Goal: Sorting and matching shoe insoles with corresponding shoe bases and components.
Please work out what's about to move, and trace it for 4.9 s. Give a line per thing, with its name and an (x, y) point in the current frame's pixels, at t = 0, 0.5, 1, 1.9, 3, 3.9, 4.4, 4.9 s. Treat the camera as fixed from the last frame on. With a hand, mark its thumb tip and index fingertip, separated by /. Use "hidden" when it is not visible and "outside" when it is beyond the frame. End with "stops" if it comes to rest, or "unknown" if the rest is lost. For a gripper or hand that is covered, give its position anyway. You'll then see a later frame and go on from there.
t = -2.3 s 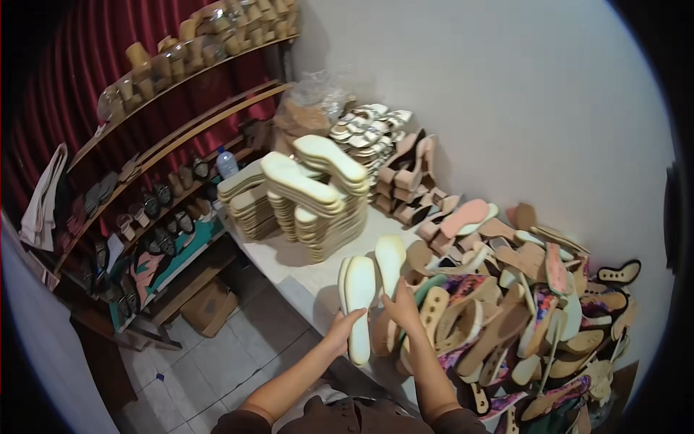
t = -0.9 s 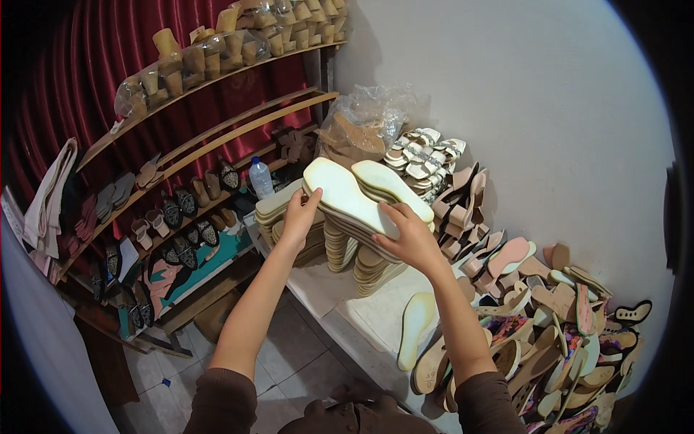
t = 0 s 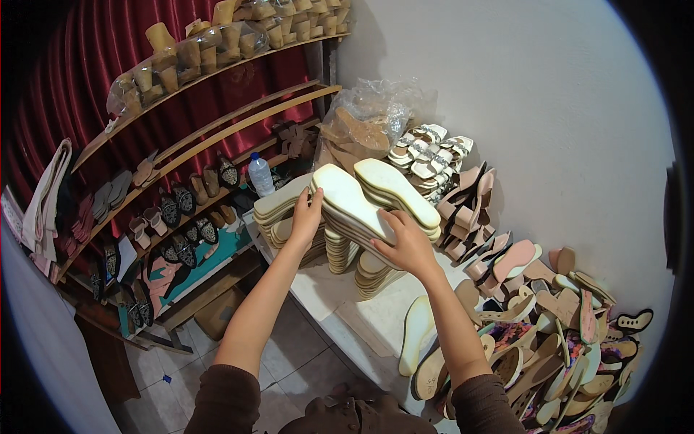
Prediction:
yellowed white insole: (416, 332) (416, 332) (420, 321) (429, 227) (350, 190) (369, 205) stops
cream foam insole: hidden hidden hidden hidden hidden (526, 320) (526, 320) (537, 302)
left hand: (318, 189)/(307, 188) (319, 233)/(311, 219) (383, 326)/(384, 316) (392, 247)/(387, 224) (311, 158)/(317, 151) (450, 349)/(459, 342) (519, 384)/(523, 379) (546, 341)/(548, 343)
right hand: (376, 241)/(385, 212) (397, 255)/(405, 233) (403, 346)/(418, 330) (440, 274)/(457, 243) (375, 229)/(385, 190) (463, 347)/(471, 338) (520, 389)/(530, 378) (569, 367)/(575, 358)

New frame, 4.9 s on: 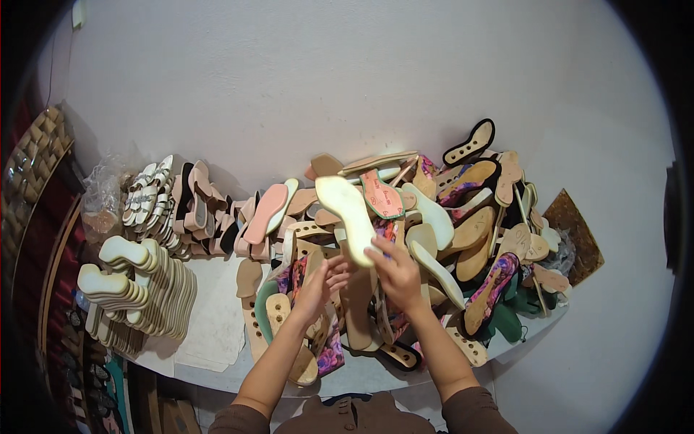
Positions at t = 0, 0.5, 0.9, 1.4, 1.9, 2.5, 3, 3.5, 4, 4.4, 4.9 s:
cream foam insole: (348, 218) (335, 251) (350, 266) (361, 269) (374, 275) (371, 266) (355, 279) (334, 273) (335, 262) (344, 256) (335, 249)
white insole with yellow stain: (437, 272) (437, 272) (415, 245) (343, 269) (351, 280) (317, 263) (323, 269) (303, 264) (305, 248) (320, 236) (308, 242)
white foam insole: (429, 215) (429, 215) (429, 215) (429, 215) (429, 215) (429, 215) (429, 215) (429, 215) (427, 205) (439, 188) (365, 253)
left hand: (323, 260)/(341, 256) (341, 255)/(348, 243) (341, 264)/(369, 267) (346, 284)/(358, 275) (343, 283)/(352, 284) (316, 275)/(334, 261) (339, 286)/(340, 271) (332, 283)/(328, 270) (333, 269)/(328, 257) (350, 259)/(346, 247) (337, 270)/(331, 257)
right hand: (379, 261)/(370, 250) (406, 278)/(405, 254) (396, 284)/(383, 268) (359, 328)/(341, 323) (366, 288)/(365, 275) (379, 271)/(384, 254) (366, 276)/(368, 261) (370, 270)/(379, 247) (432, 220)/(444, 195) (455, 199)/(455, 188) (404, 239)/(403, 227)

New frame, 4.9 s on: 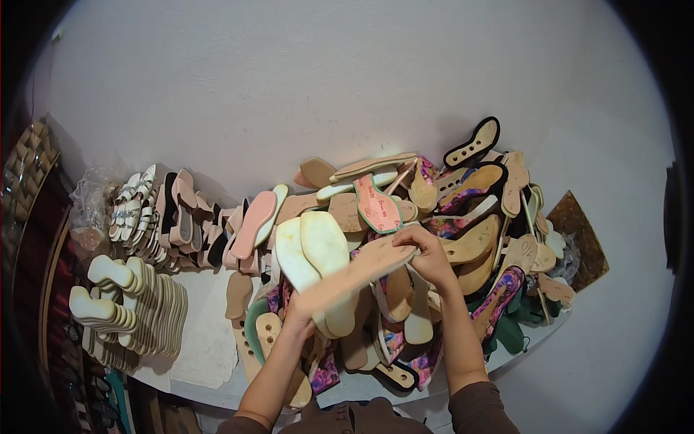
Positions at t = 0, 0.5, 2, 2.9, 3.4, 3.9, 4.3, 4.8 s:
cream foam insole: (327, 254) (345, 292) (360, 288) (352, 303) (354, 296) (353, 319) (340, 317) (300, 325)
white insole with yellow stain: (294, 260) (309, 255) (334, 267) (328, 275) (324, 279) (342, 278) (323, 297) (281, 290)
white foam insole: (356, 275) (344, 269) (311, 290) (312, 292) (307, 309) (322, 306) (303, 305) (241, 330)
beige insole with pink printed underside: (419, 307) (419, 307) (419, 307) (419, 307) (419, 307) (418, 286) (378, 296) (299, 312)
left hand: (326, 290)/(320, 274) (334, 306)/(333, 293) (321, 320)/(334, 301) (323, 307)/(327, 296) (319, 327)/(336, 305) (329, 326)/(338, 303) (314, 323)/(321, 301) (278, 336)/(284, 314)
right hand: (399, 256)/(397, 244) (399, 238)/(400, 214) (368, 292)/(381, 268) (362, 305)/(378, 284) (366, 296)/(380, 272) (418, 280)/(428, 270) (379, 299)/(376, 293) (329, 294)/(333, 270)

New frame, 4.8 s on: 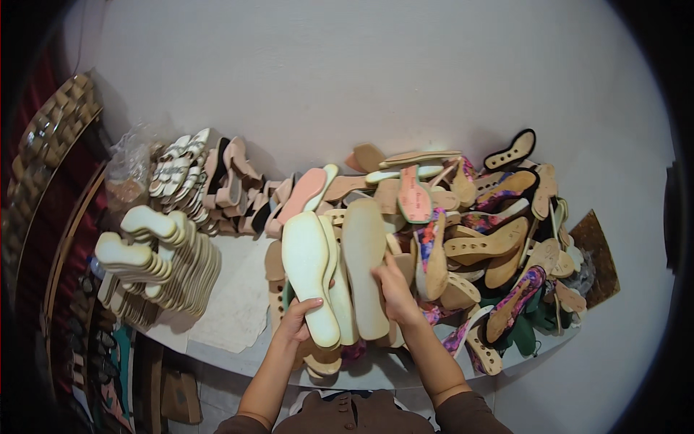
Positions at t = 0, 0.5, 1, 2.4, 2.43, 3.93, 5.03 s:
cream foam insole: (343, 293) hidden hidden (105, 321) (105, 321) (111, 327) (105, 306)
white insole with yellow stain: (330, 257) hidden hidden (98, 298) (98, 298) (104, 308) hidden
white foam insole: (310, 275) (246, 326) (206, 377) (94, 304) (94, 304) (99, 313) (108, 333)
beige insole with pink printed underside: (365, 265) (279, 323) (204, 373) (109, 270) (109, 270) (104, 273) (104, 273)
left hand: (320, 301)/(327, 282) (251, 351)/(259, 339) (211, 391)/(223, 386) (95, 316)/(103, 309) (95, 317)/(103, 309) (103, 334)/(110, 321) (102, 353)/(126, 329)
right hand: (378, 264)/(382, 243) (280, 352)/(300, 328) (218, 406)/(229, 388) (119, 287)/(125, 277) (119, 287)/(126, 277) (107, 350)/(109, 334) (126, 374)/(120, 343)

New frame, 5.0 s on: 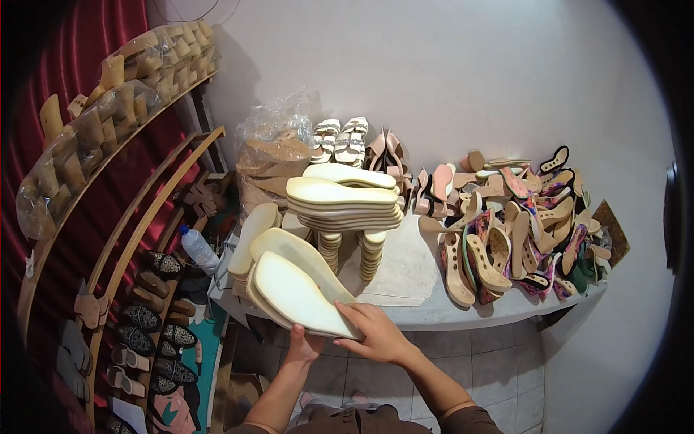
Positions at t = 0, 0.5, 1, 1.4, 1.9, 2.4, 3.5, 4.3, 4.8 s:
cream foam insole: (307, 257) (297, 239) (418, 249) (476, 283) (440, 194) (335, 161) (334, 174) (342, 175) (342, 175)
white insole with yellow stain: hidden hidden (443, 251) (472, 242) (412, 194) (272, 211) (264, 207) (335, 185) (327, 196)
white foam insole: (303, 296) (310, 283) (456, 260) (455, 264) (399, 231) (280, 255) (275, 245) (330, 172) (323, 182)
left hand: (296, 325)/(313, 293) (290, 325)/(315, 281) (438, 303)/(429, 269) (463, 271)/(462, 268) (421, 239)/(410, 225) (296, 256)/(286, 243) (282, 242)/(282, 229) (297, 173)/(279, 150) (283, 169)/(279, 162)
right hand: (338, 344)/(339, 300) (349, 329)/(347, 284) (439, 307)/(457, 280) (482, 283)/(484, 269) (459, 201)/(448, 193) (357, 174)/(355, 149) (355, 174)/(351, 155) (385, 188)/(361, 164) (370, 202)/(356, 176)

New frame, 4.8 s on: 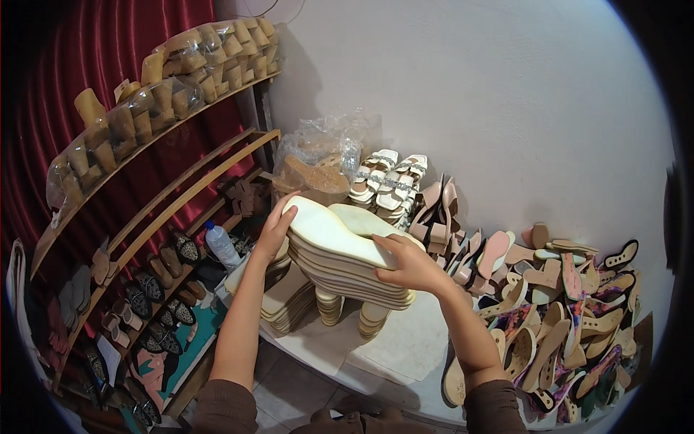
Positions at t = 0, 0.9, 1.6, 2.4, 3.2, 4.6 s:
white foam insole: (336, 233) (337, 240) (350, 245) stops
white foam insole: hidden hidden hidden (580, 260) (566, 253) (585, 278)
white insole with tan underside: hidden hidden hidden (597, 252) (577, 246) (603, 263)
left hand: (294, 207)/(299, 195) (292, 211)/(299, 201) (453, 310)/(459, 294) (553, 328)/(554, 319) (552, 268)/(550, 259) (570, 297)/(567, 272)
right hand: (379, 273)/(376, 236) (372, 273)/(377, 241) (458, 308)/(459, 295) (563, 329)/(562, 321) (571, 254)/(572, 249) (589, 268)/(582, 264)

